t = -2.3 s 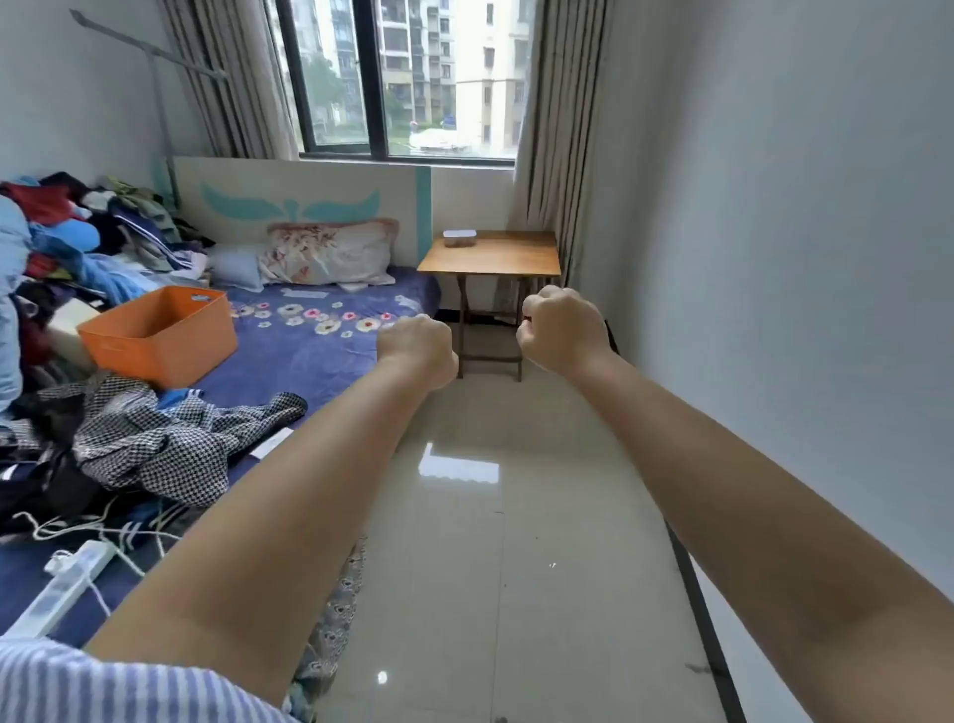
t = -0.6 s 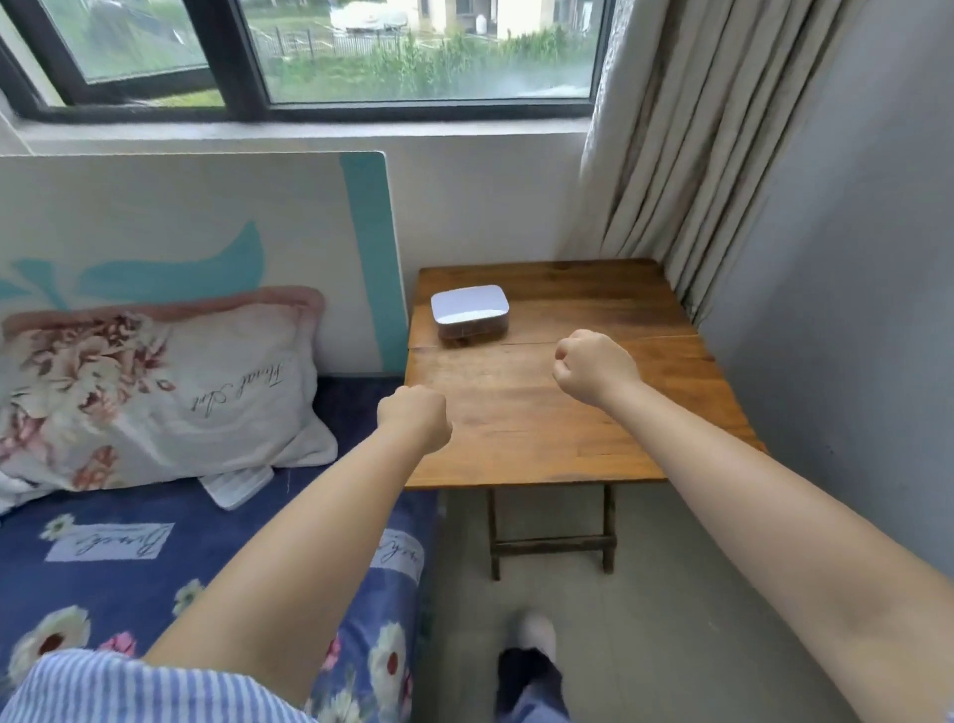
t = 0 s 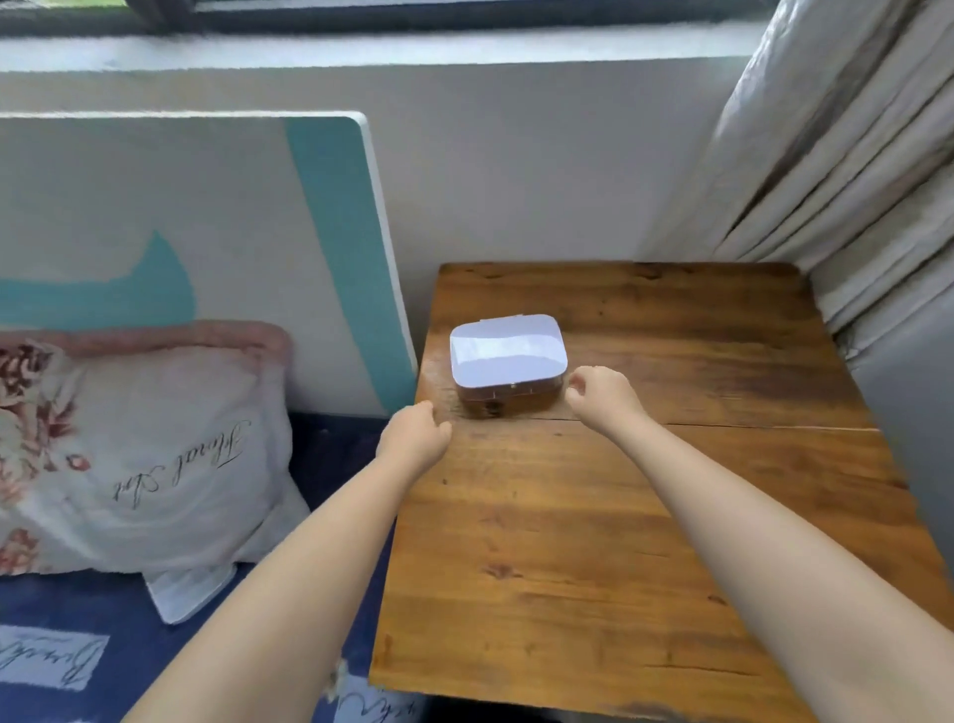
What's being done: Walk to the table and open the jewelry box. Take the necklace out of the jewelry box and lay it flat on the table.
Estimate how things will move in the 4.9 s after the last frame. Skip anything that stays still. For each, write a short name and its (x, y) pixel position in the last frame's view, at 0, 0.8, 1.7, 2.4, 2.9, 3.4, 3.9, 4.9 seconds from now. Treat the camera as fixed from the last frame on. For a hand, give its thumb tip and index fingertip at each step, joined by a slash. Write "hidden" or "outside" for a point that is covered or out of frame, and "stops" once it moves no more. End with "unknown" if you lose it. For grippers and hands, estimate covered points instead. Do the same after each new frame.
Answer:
clear jewelry box with white lid: (508, 365) (510, 418) (510, 606) (507, 556) stops
silver necklace with oval white pendant: hidden hidden (501, 622) (501, 622) (501, 622) (493, 621) (485, 625) (773, 481)
left hand: (443, 418)/(433, 410) (467, 448)/(459, 419) (425, 562)/(433, 568) (488, 602)/(483, 594) (471, 608)/(479, 598) (477, 613)/(479, 603) (469, 613)/(471, 609) (776, 496)/(764, 500)
right hand: (575, 386)/(572, 388) (564, 447)/(565, 427) (576, 585)/(575, 575) (557, 604)/(552, 606) (580, 608)/(576, 630) (548, 622)/(554, 619) (551, 607)/(553, 608) (885, 515)/(868, 514)

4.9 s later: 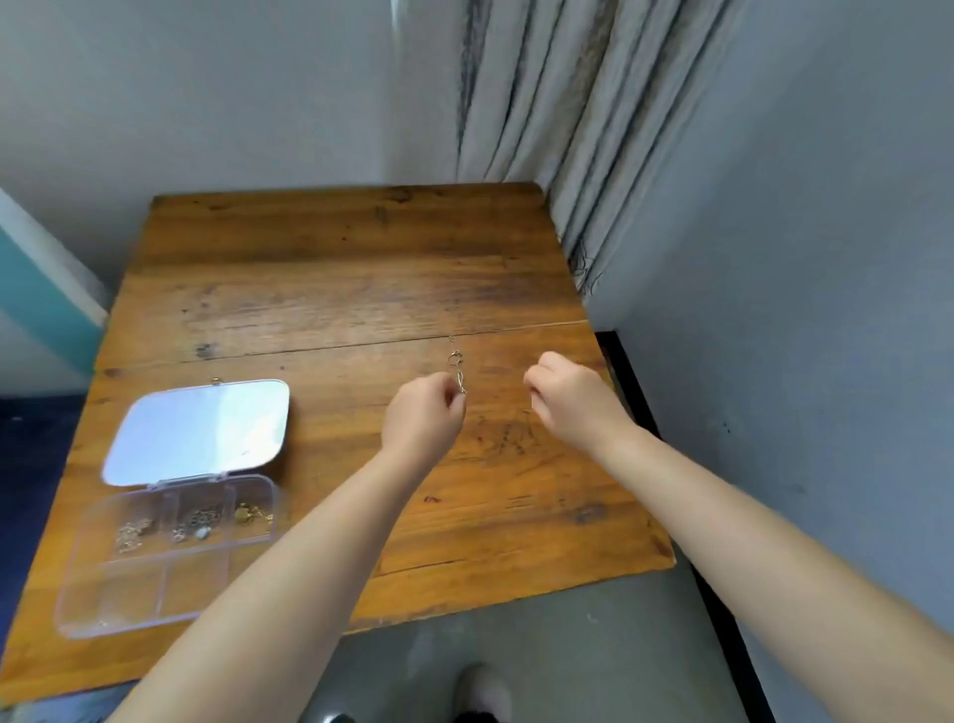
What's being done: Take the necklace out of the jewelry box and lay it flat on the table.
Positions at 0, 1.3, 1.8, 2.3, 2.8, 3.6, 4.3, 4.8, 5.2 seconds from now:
silver necklace with oval white pendant: (458, 373) (487, 470) stops
silver necklace with pale blue pendant: (197, 523) (197, 523) (197, 523) (222, 524) (244, 481) (290, 391) (464, 243) (469, 302) (469, 301)
gold necklace with red pendant: (250, 514) (250, 514) (250, 513) (250, 512) (269, 523) (388, 329) (494, 268) (494, 302) (499, 304)
left hand: (457, 386)/(454, 394) (289, 551)/(289, 556) (182, 536)/(195, 534) (220, 525)/(217, 524) (195, 530)/(215, 529) (309, 288)/(310, 312) (456, 280)/(462, 278) (457, 363)/(462, 356) (457, 372)/(455, 364)
right hand: (542, 383)/(535, 387) (416, 548)/(402, 539) (260, 510)/(258, 520) (241, 507)/(251, 509) (285, 521)/(285, 519) (399, 281)/(392, 279) (536, 272)/(526, 274) (535, 367)/(528, 358) (535, 365)/(526, 353)

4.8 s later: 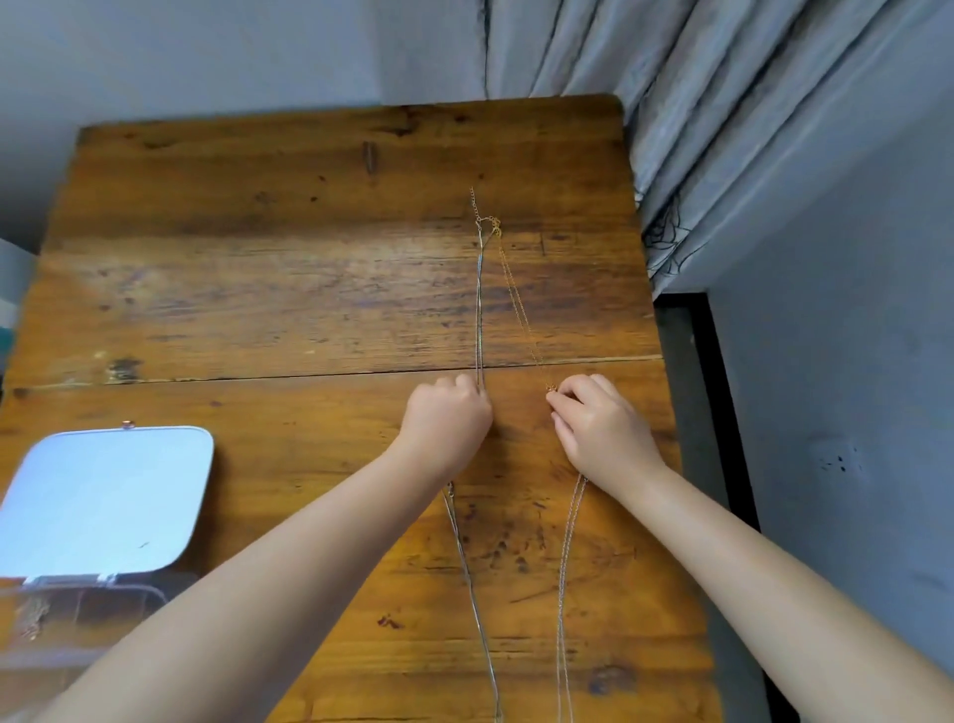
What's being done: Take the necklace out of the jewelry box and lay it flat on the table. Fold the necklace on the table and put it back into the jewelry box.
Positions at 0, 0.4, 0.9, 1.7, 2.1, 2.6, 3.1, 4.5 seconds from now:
rose-gold necklace with flower pendant: (31, 616) (31, 616) (40, 612) (53, 607) outside (200, 661) (573, 608) (635, 570)
left hand: (450, 406)/(463, 388) (445, 425)/(446, 408) (70, 600)/(78, 596) outside outside (146, 642)/(118, 695) (483, 521)/(483, 540) (195, 544)/(212, 522)
right hand: (565, 420)/(556, 406) (563, 425)/(552, 402) (234, 574)/(214, 558) (66, 600)/(84, 591) outside (303, 656)/(241, 701) (653, 654)/(635, 661) (328, 590)/(340, 588)

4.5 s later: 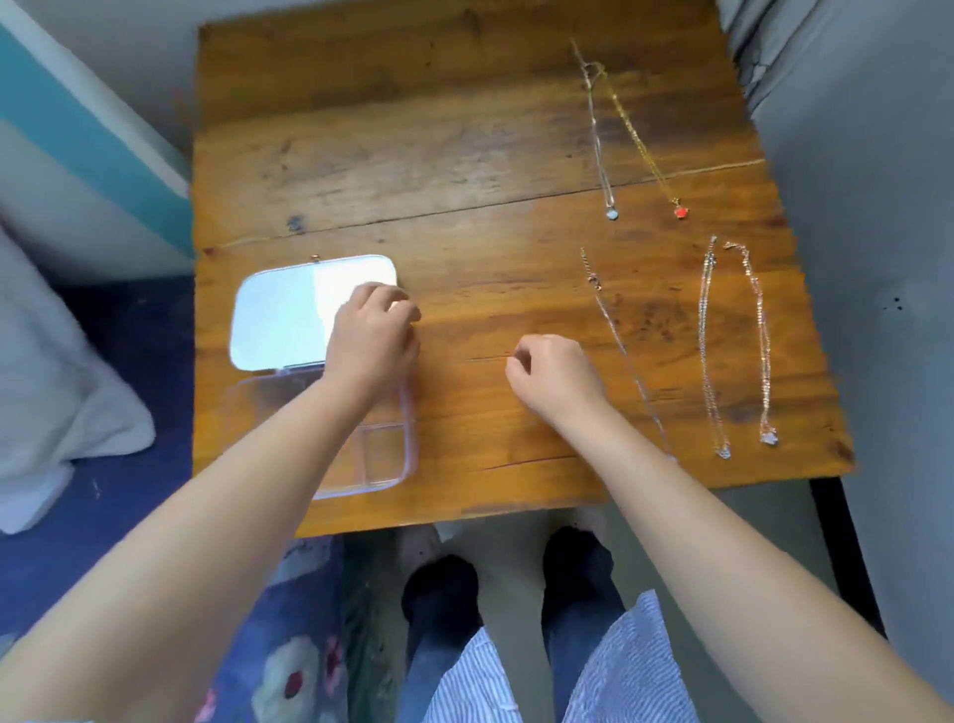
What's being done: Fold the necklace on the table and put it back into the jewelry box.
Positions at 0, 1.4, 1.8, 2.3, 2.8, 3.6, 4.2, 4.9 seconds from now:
clear jewelry box with white lid: (320, 388) (317, 390) (373, 303) (398, 275) stops
silver necklace with oval white pendant: (623, 350) (623, 350) (623, 350) (623, 350) (623, 350) (611, 356) (584, 363) (231, 261)
silver necklace with small silver pendant: (705, 350) (705, 350) (705, 350) (705, 350) (705, 350) (700, 350) (679, 333) (346, 254)
left hand: (397, 333)/(404, 320) (255, 396)/(236, 329) (293, 326)/(300, 261) (382, 323)/(383, 283) (607, 448)/(609, 427) (621, 460)/(622, 438) (551, 362)/(575, 366) (193, 243)/(187, 238)
right hand: (514, 353)/(516, 362) (390, 346)/(394, 294) (432, 272)/(419, 225) (532, 319)/(540, 284) (805, 422)/(785, 407) (723, 448)/(705, 451) (701, 332)/(682, 322) (334, 250)/(295, 222)

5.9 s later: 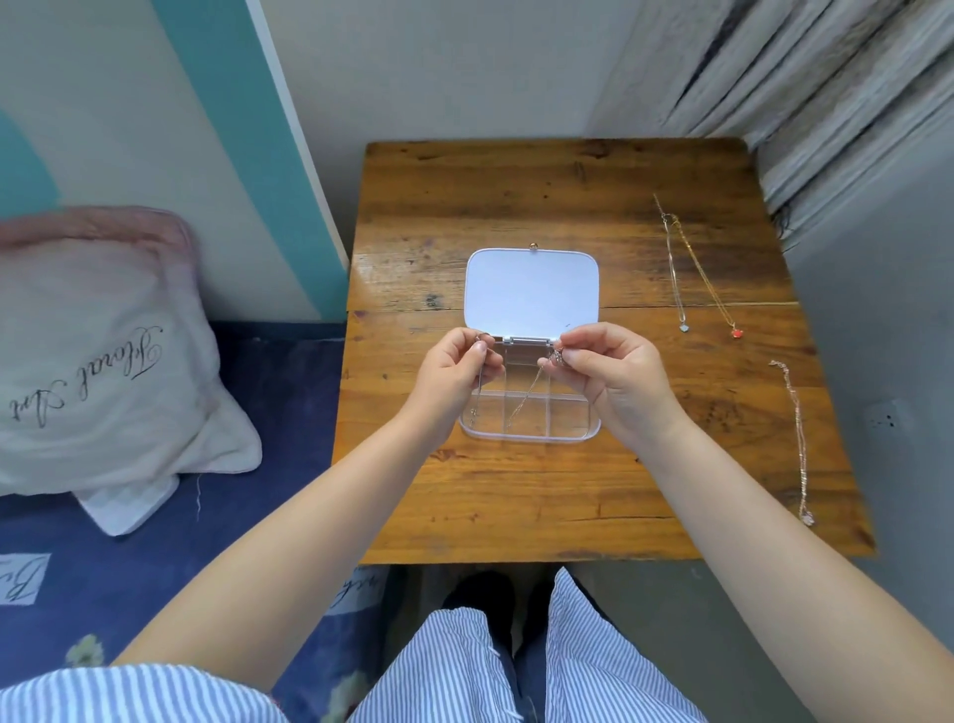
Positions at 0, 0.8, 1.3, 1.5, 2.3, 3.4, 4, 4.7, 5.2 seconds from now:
silver necklace with oval white pendant: (481, 376) (479, 403) (477, 416) stops
silver necklace with small silver pendant: (537, 380) (519, 422) stops
silver necklace with pale blue pendant: (672, 268) (672, 268) (672, 268) (672, 268) (672, 275) (526, 330) (486, 350) (475, 339) (482, 336)
gold necklace with red pendant: (705, 279) (705, 279) (705, 279) (705, 279) (703, 278) (583, 339) (551, 334) (756, 286) (556, 339)
left hand: (479, 344)/(494, 348) (496, 393)/(490, 393) (667, 349)/(657, 341) (680, 344)/(671, 332) (661, 338)/(656, 342) (526, 291)/(546, 291) (454, 277)/(471, 275) (472, 298)/(491, 296) (486, 275)/(504, 273)
right hand: (558, 356)/(558, 346) (595, 404)/(587, 404) (761, 339)/(754, 333) (742, 335)/(729, 319) (754, 332)/(740, 334) (637, 311)/(634, 302) (620, 276)/(617, 267) (665, 285)/(666, 273) (585, 306)/(585, 298)

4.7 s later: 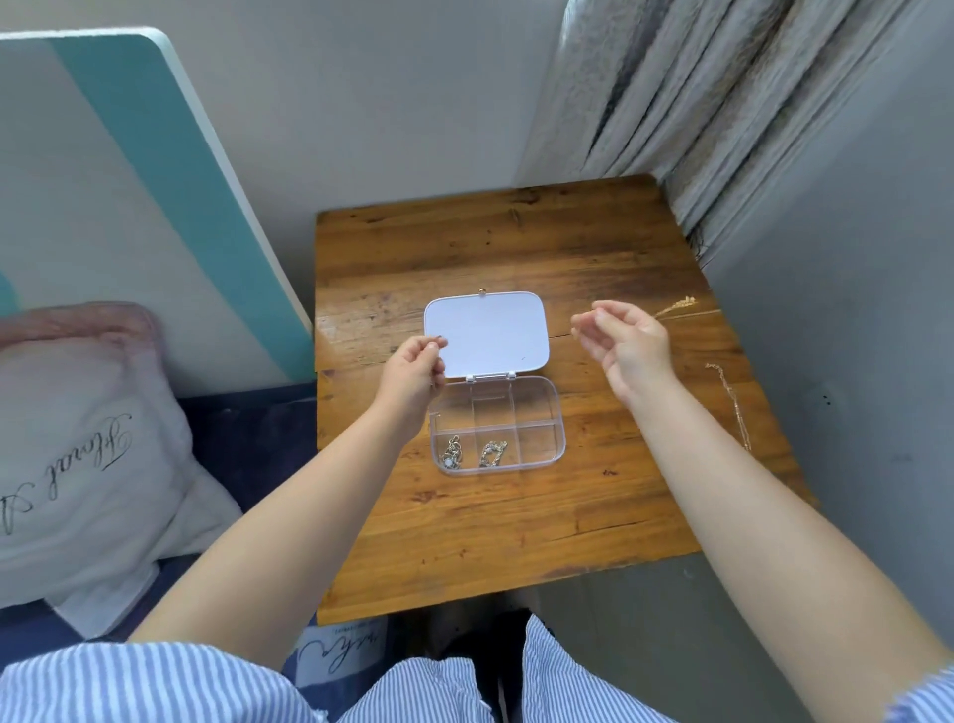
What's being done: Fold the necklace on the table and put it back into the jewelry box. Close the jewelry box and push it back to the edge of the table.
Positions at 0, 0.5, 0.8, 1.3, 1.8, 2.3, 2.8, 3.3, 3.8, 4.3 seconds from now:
clear jewelry box with white lid: (492, 391) (492, 391) (492, 391) (492, 391) (492, 391) (492, 391) (492, 391) (492, 391) (492, 392) (498, 414)
silver necklace with pale blue pendant: (438, 385) (443, 382) (448, 380) (440, 382) (442, 398) (442, 407) stops
gold necklace with red pendant: (668, 309) (510, 375) (500, 363) (493, 381) (485, 401) (485, 390) (499, 387) (492, 416) stops
left hand: (430, 348)/(446, 345) (440, 327)/(454, 325) (437, 324)/(451, 323) (433, 326)/(447, 324) (452, 354)/(463, 352) (438, 381)/(449, 377) (443, 403)/(447, 396) (433, 433)/(429, 389) (430, 438)/(428, 393) (429, 432)/(431, 400)
right hand: (595, 317)/(592, 307) (530, 343)/(529, 337) (526, 314)/(520, 308) (503, 343)/(497, 335) (505, 373)/(498, 367) (515, 359)/(509, 349) (517, 368)/(512, 358) (497, 409)/(485, 401) (547, 352)/(561, 339) (556, 376)/(550, 363)

